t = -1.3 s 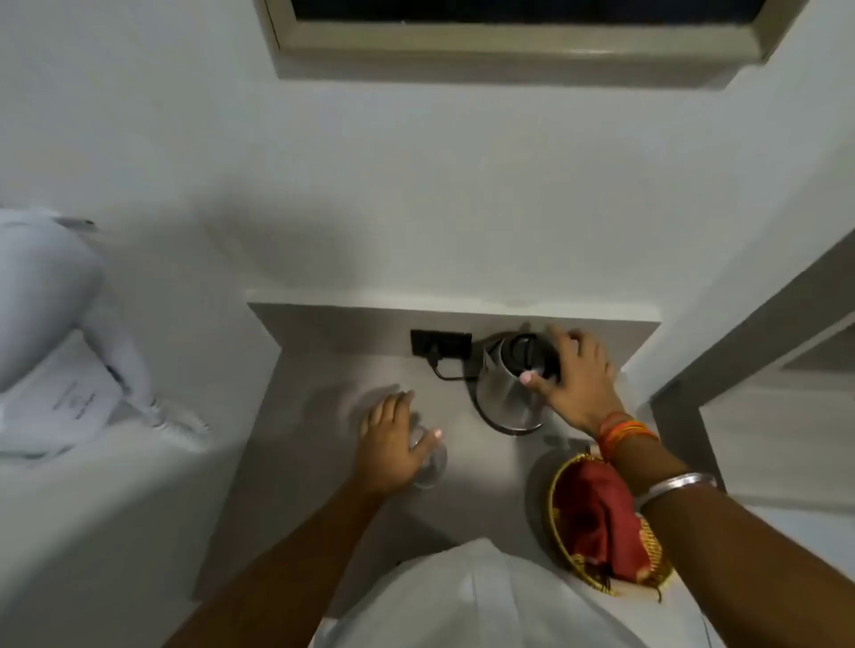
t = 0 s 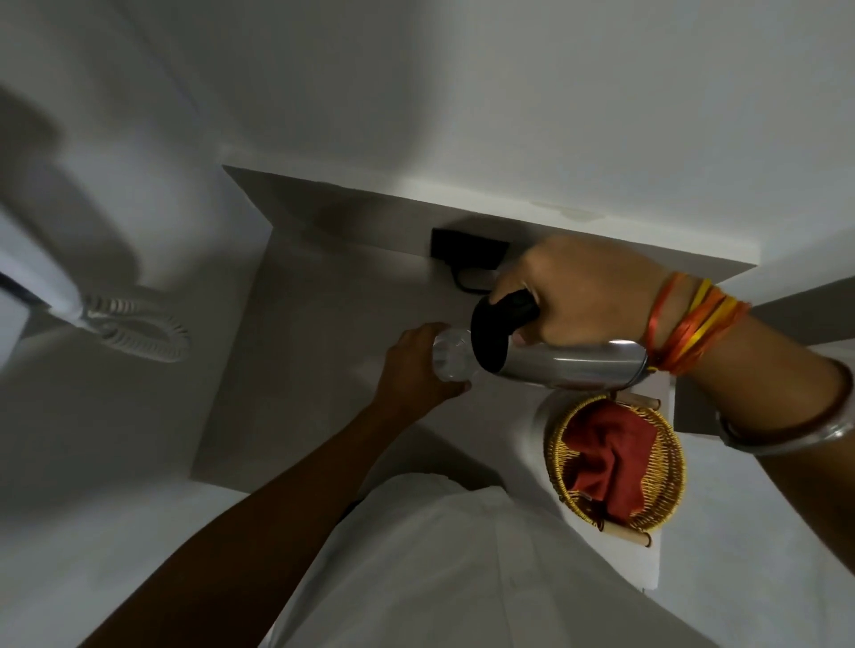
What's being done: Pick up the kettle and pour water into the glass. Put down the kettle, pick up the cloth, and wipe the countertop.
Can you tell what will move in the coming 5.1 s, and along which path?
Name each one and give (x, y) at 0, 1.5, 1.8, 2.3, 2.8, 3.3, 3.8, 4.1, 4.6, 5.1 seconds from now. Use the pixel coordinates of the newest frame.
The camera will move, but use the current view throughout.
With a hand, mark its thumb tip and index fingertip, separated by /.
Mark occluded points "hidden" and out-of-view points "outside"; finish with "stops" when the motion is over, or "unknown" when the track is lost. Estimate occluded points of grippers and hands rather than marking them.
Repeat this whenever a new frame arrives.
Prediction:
steel electric kettle: (554, 353) (609, 345) (585, 322) (551, 306) (558, 310) stops
clear drinking glass: (453, 357) (455, 362) (453, 357) (446, 353) (445, 359) (424, 368) (363, 362) (343, 369) (340, 380) (375, 376)
red cloth: (609, 458) (609, 458) (609, 458) (609, 458) (609, 458) (595, 440) (406, 413) (479, 375) (464, 419) (425, 441)
left hand: (470, 390)/(443, 333) (474, 395)/(451, 340) (473, 392)/(443, 340) (460, 387)/(436, 334) (460, 390)/(437, 337) (445, 399)/(427, 349) (392, 383)/(368, 333) (375, 398)/(347, 348) (375, 407)/(337, 357) (408, 400)/(383, 355)
right hand: (510, 333)/(491, 309) (537, 310)/(521, 283) (576, 296)/(541, 272) (609, 313)/(606, 266) (614, 348)/(643, 296) (594, 427)/(613, 407) (399, 435)/(392, 416) (469, 418)/(471, 361) (465, 464)/(462, 403) (426, 469)/(407, 442)

